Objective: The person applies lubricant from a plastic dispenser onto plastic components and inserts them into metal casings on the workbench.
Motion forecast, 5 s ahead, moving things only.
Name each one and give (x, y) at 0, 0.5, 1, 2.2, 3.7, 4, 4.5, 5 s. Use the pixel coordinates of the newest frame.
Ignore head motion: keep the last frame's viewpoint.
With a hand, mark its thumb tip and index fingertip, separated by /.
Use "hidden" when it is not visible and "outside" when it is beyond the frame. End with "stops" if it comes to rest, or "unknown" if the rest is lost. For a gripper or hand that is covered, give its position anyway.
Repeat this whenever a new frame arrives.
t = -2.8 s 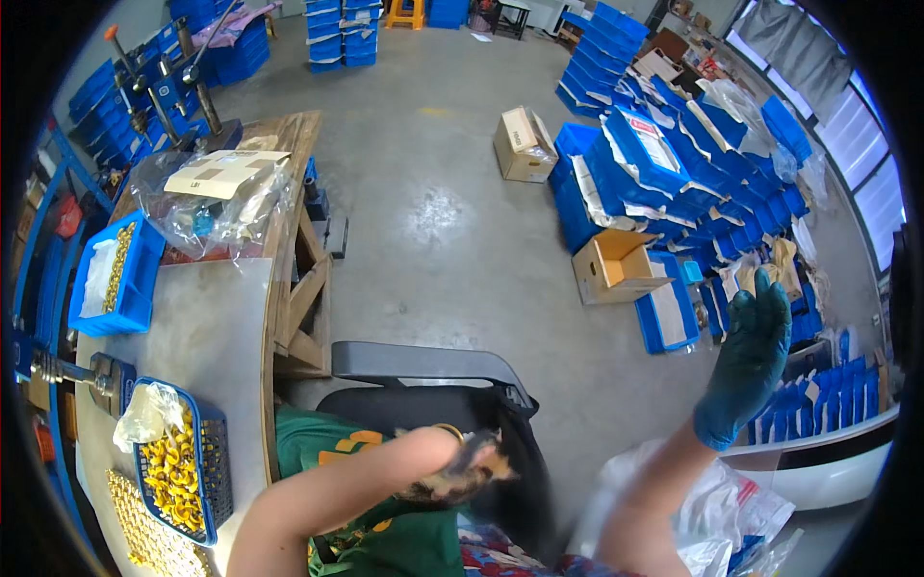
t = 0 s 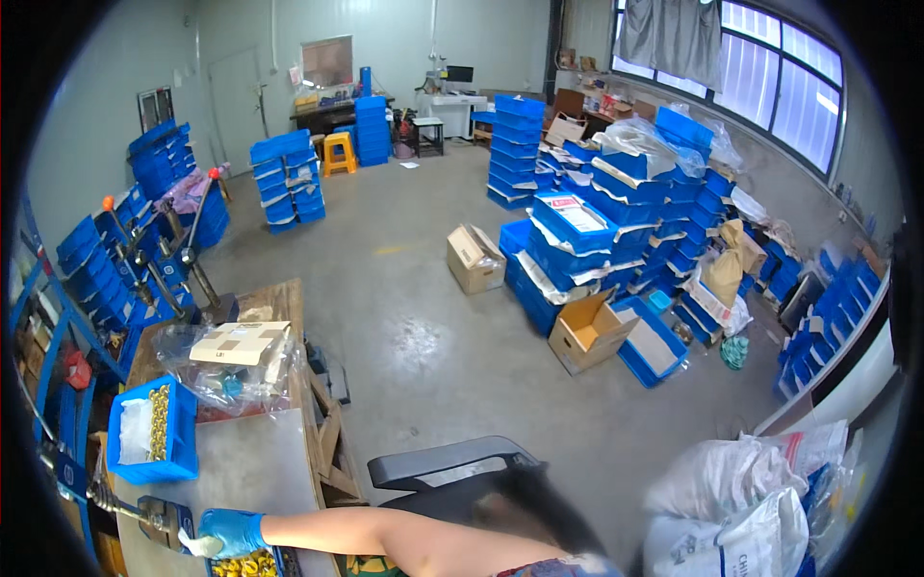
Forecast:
clear plastic lubricant piping bag: (202, 545) (199, 552) (201, 518) outside outside outside outside outside
right hand: (214, 557)/(207, 550) (220, 555)/(220, 552) (217, 547)/(219, 544) outside outside outside outside outside

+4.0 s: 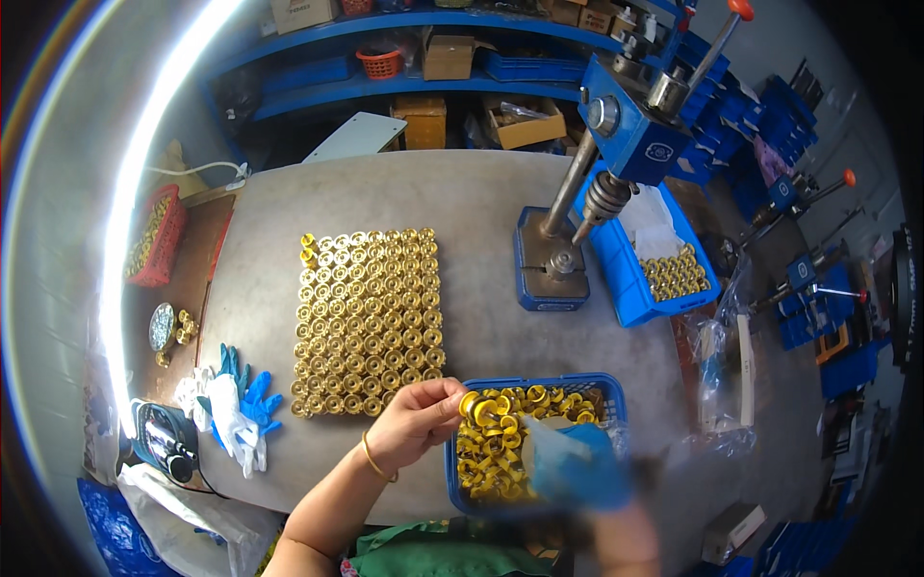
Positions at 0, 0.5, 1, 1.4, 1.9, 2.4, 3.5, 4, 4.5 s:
clear plastic lubricant piping bag: (550, 443) (556, 400) (558, 397) (550, 393) (531, 423) (532, 427) (548, 421) (555, 422) (565, 419)
yellow plastic component with metal pin: (481, 408) (518, 417) (516, 405) (482, 381) (479, 390) (479, 394) (297, 273) (308, 276) (302, 280)
left hand: (460, 403)/(468, 406) (506, 431)/(497, 403) (497, 421)/(495, 401) (472, 392)/(471, 385) (466, 393)/(466, 387) (462, 387)/(470, 397) (297, 272)/(293, 269) (304, 267)/(303, 265) (315, 312)/(317, 306)
right hand: (547, 462)/(541, 462) (516, 438)/(515, 404) (516, 425)/(517, 392) (525, 419)/(518, 402) (532, 425)/(520, 446) (532, 427)/(527, 455) (565, 436)/(549, 446) (572, 435)/(557, 443) (569, 442)/(555, 444)

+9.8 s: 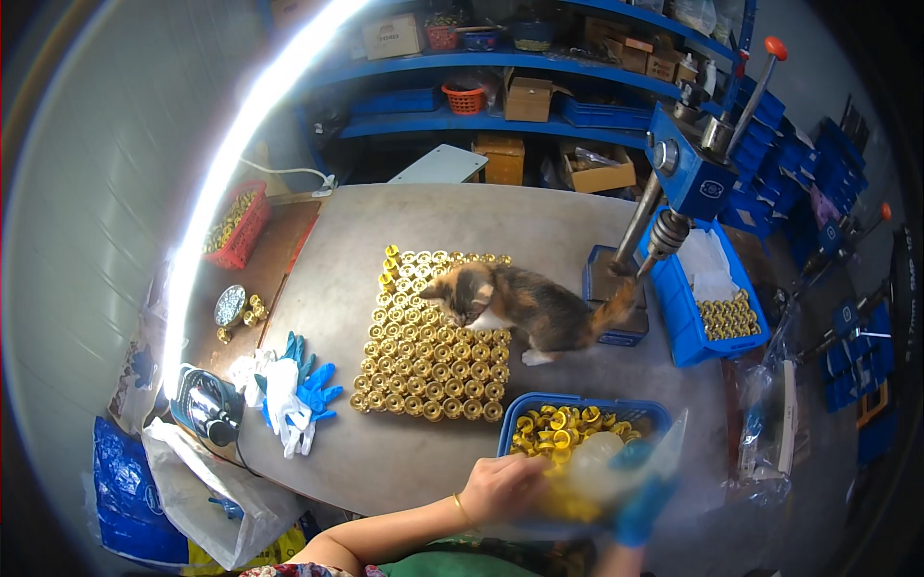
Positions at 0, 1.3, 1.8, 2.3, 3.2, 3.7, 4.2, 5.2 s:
left hand: (541, 477)/(547, 466) (543, 483)/(550, 469) (547, 485)/(552, 469) (550, 489)/(556, 471) (552, 488)/(558, 471) (561, 485)/(566, 460) (522, 471)/(541, 459) (558, 486)/(566, 473)
right hand: (651, 473)/(646, 446) (651, 473)/(640, 450) (653, 470)/(638, 449) (656, 476)/(644, 451) (654, 479)/(640, 456) (671, 477)/(649, 458) stops

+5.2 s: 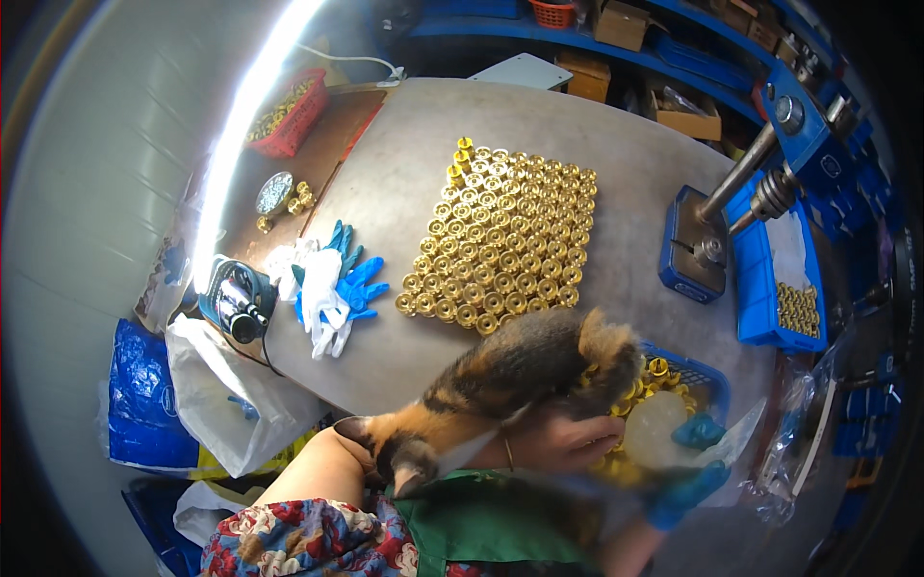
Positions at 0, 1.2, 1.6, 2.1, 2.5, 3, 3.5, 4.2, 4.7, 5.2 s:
clear plastic lubricant piping bag: (731, 443) (726, 443) (723, 441) (723, 447) (719, 448) (701, 447) (642, 429) (633, 433) (665, 409) (701, 426)
left hand: (608, 441)/(622, 430) (605, 439)/(616, 429) (603, 439)/(616, 428) (603, 437)/(613, 428) (601, 435)/(611, 428) (598, 434)/(609, 430) (574, 420)/(584, 414) (541, 365)/(552, 369) (549, 365)/(561, 364) (609, 388)/(609, 379)
right hand: (722, 463)/(701, 432) (711, 461)/(700, 428) (709, 461)/(700, 428) (685, 459)/(697, 435) (677, 474)/(688, 440) (632, 481)/(675, 437) (606, 455)/(650, 402) (632, 440)/(646, 409) (647, 434)/(675, 409) (660, 440)/(671, 421)

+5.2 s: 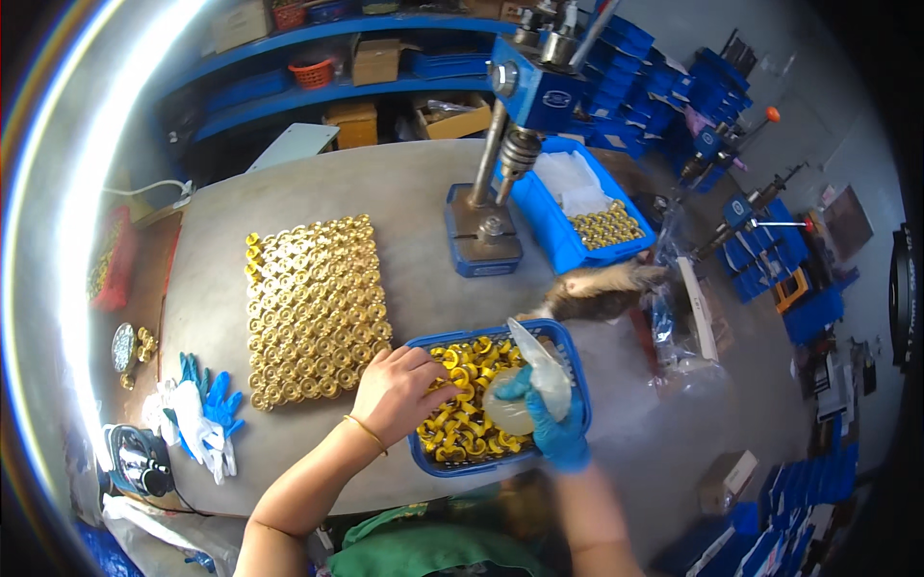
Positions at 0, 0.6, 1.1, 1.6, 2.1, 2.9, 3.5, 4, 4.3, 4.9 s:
clear plastic lubricant piping bag: (544, 369) (532, 358) (486, 397) (476, 401) (476, 400) (481, 401) (471, 376) (506, 361) (498, 389) (482, 398)
yellow plastic component with metal pin: hidden hidden (418, 360) (420, 368) (421, 369) (418, 374) (436, 389) (466, 384) (421, 357) (422, 370)
left hand: (445, 385)/(439, 379) (427, 361)/(415, 372) (406, 370)/(411, 362) (405, 376)/(408, 366) (402, 367)/(411, 366) (403, 367)/(414, 370) (450, 402)/(440, 385) (454, 402)/(448, 388) (412, 373)/(408, 366) (408, 375)/(411, 374)
right hand: (514, 401)/(514, 381) (515, 390)/(503, 383) (486, 420)/(473, 418) (479, 414)/(474, 417) (481, 412)/(475, 419) (491, 413)/(482, 417) (453, 421)/(450, 386) (473, 396)/(472, 370) (500, 402)/(486, 397) (487, 403)/(478, 407)

